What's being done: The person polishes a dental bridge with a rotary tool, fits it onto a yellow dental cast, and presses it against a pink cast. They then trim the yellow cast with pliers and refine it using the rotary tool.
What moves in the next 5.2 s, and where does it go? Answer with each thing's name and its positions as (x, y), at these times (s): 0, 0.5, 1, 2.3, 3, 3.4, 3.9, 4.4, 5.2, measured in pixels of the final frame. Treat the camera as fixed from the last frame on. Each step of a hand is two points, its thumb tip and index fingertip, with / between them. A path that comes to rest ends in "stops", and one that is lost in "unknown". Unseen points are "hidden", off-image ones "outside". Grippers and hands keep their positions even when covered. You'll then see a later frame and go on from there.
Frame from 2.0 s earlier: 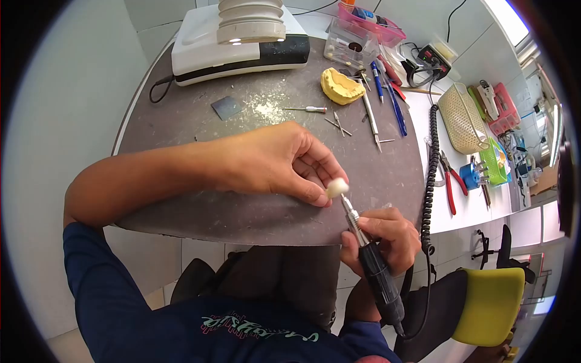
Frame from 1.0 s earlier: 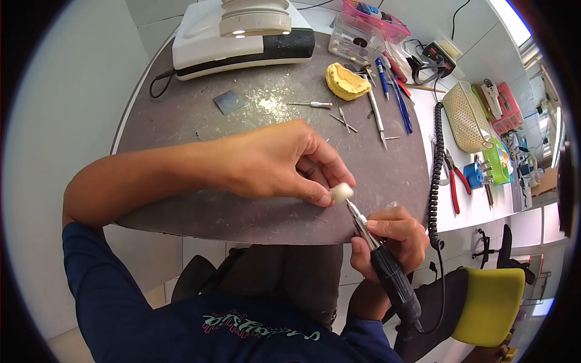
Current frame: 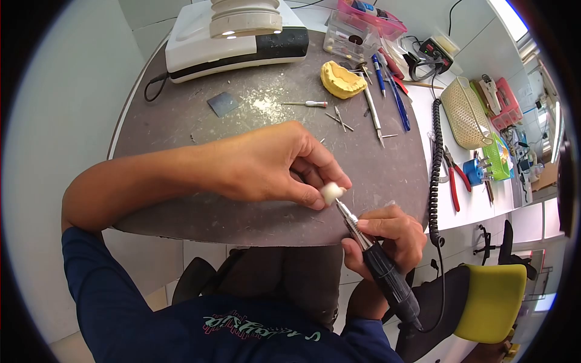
small ivory dental bridge: (340, 191) (330, 195) (328, 196) (333, 188) stops
right hand: (339, 237)/(367, 220) (345, 235)/(371, 224) (337, 232)/(366, 220) (355, 214)/(381, 210) (343, 224)/(371, 217) (347, 220)/(374, 213) (346, 225)/(373, 216) stops

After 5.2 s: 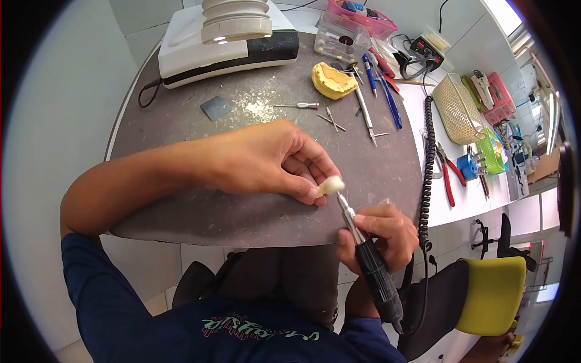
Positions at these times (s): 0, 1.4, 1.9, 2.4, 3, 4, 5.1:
black rotary tool with polishing tip: (370, 260) (389, 262) (379, 244) (377, 245) (378, 247) (367, 252) (437, 150)
small ivory dental bridge: (323, 190) (325, 163) (322, 160) (327, 164) (326, 166) (323, 167) (328, 173)
left hand: (320, 201)/(335, 182) (323, 179)/(333, 156) (327, 156)/(335, 145) (324, 169)/(333, 157) (321, 171)/(323, 160) (324, 175)/(325, 162) (328, 177)/(330, 172)
right hand: (340, 223)/(364, 215) (354, 209)/(388, 201) (346, 200)/(380, 193) (342, 204)/(375, 193) (342, 207)/(374, 194) (331, 210)/(364, 200) (418, 142)/(421, 164)

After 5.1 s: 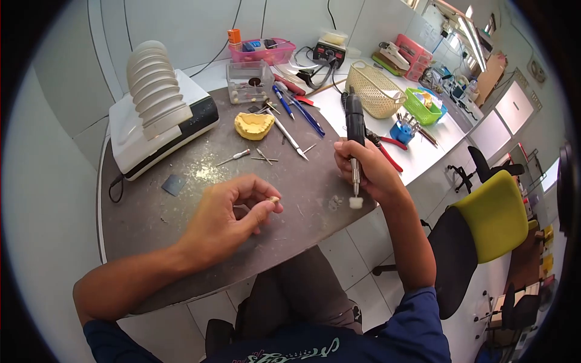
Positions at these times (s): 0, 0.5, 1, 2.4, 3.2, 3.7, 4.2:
black rotary tool with polishing tip: (355, 138) (316, 145) (319, 155) stops
small ivory dental bridge: (273, 200) (268, 200) (259, 200) stops
left hand: (272, 203)/(274, 198) (260, 203)/(262, 193) (259, 210)/(274, 178) (266, 281)/(263, 217) (271, 272)/(264, 203) (275, 262)/(264, 196) unknown
right hand: (336, 140)/(347, 155) (310, 153)/(324, 138) (437, 171)/(430, 171) (335, 204)/(330, 207) (325, 253)/(324, 253) (321, 284)/(327, 280) (321, 286)/(318, 286)

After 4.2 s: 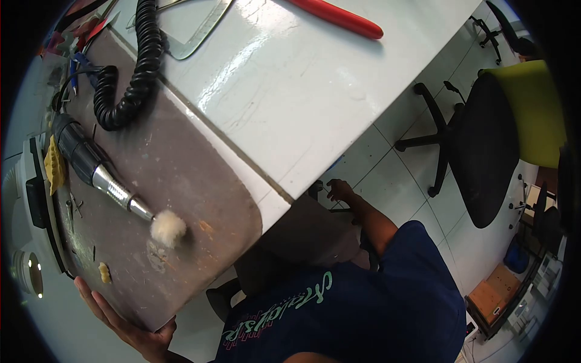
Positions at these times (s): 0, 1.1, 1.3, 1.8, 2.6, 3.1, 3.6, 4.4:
black rotary tool with polishing tip: (98, 174) (98, 174) (98, 174) (98, 174) (80, 163) hidden (39, 258) (51, 249)
small ivory dental bridge: (104, 273) (104, 273) (104, 273) (104, 273) (83, 265) (71, 260) (61, 248) (58, 250)
right hand: (330, 186)/(327, 184) (319, 181)/(316, 183) (315, 162)/(311, 164) (309, 165)/(306, 161) (92, 219)/(118, 171) unknown

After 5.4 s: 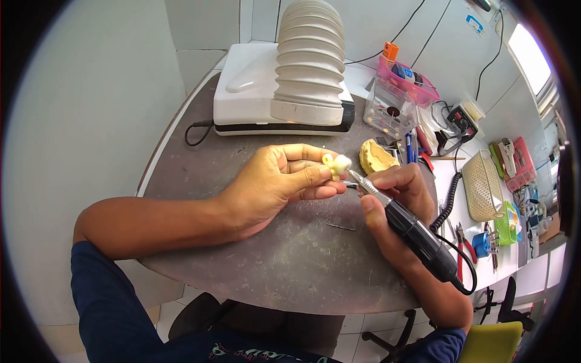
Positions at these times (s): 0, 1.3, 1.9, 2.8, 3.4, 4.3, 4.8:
black rotary tool with polishing tip: (407, 227) (404, 229) (402, 229) (400, 229) (399, 236) (408, 237) (464, 214)
left hand: (329, 165)/(339, 158) (334, 170)/(339, 166) (331, 166)/(339, 167) (331, 169)/(342, 167) (332, 171)/(344, 168) (339, 180)/(346, 168) (341, 177)/(341, 167)
right hand: (361, 198)/(381, 181) (355, 201)/(375, 183) (355, 197)/(378, 178) (353, 208)/(379, 186) (354, 212)/(378, 191) (364, 208)/(385, 191) (452, 205)/(450, 199)

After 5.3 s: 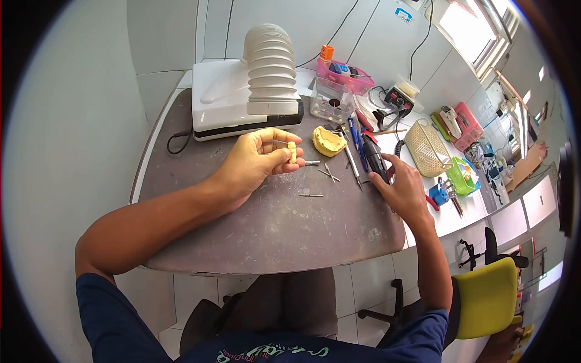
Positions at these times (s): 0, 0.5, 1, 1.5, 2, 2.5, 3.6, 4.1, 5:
black rotary tool with polishing tip: (378, 169) (367, 156) stops
small ivory dental bridge: (292, 152) (292, 149) (301, 156) (319, 174) (321, 181) (333, 169) (330, 178) (331, 182) (325, 182)
yellow dental cast: (329, 142) (329, 142) (333, 141) (315, 187) (319, 190) (329, 178) (316, 170) (316, 173) (315, 179)
left hand: (294, 147)/(299, 140) (297, 145)/(300, 140) (300, 151)/(298, 149) (316, 169)/(314, 166) (318, 180)/(313, 177) (320, 173)/(321, 154) (325, 186)/(325, 145) (326, 190)/(329, 149) (323, 188)/(320, 150)
right hand: (373, 172)/(385, 158) (338, 156)/(348, 129) (339, 149)/(343, 137) (320, 195)/(329, 179) (321, 199)/(331, 181) (334, 189)/(343, 172) (346, 173)/(344, 168) (338, 179)/(339, 173) (332, 185)/(332, 179)

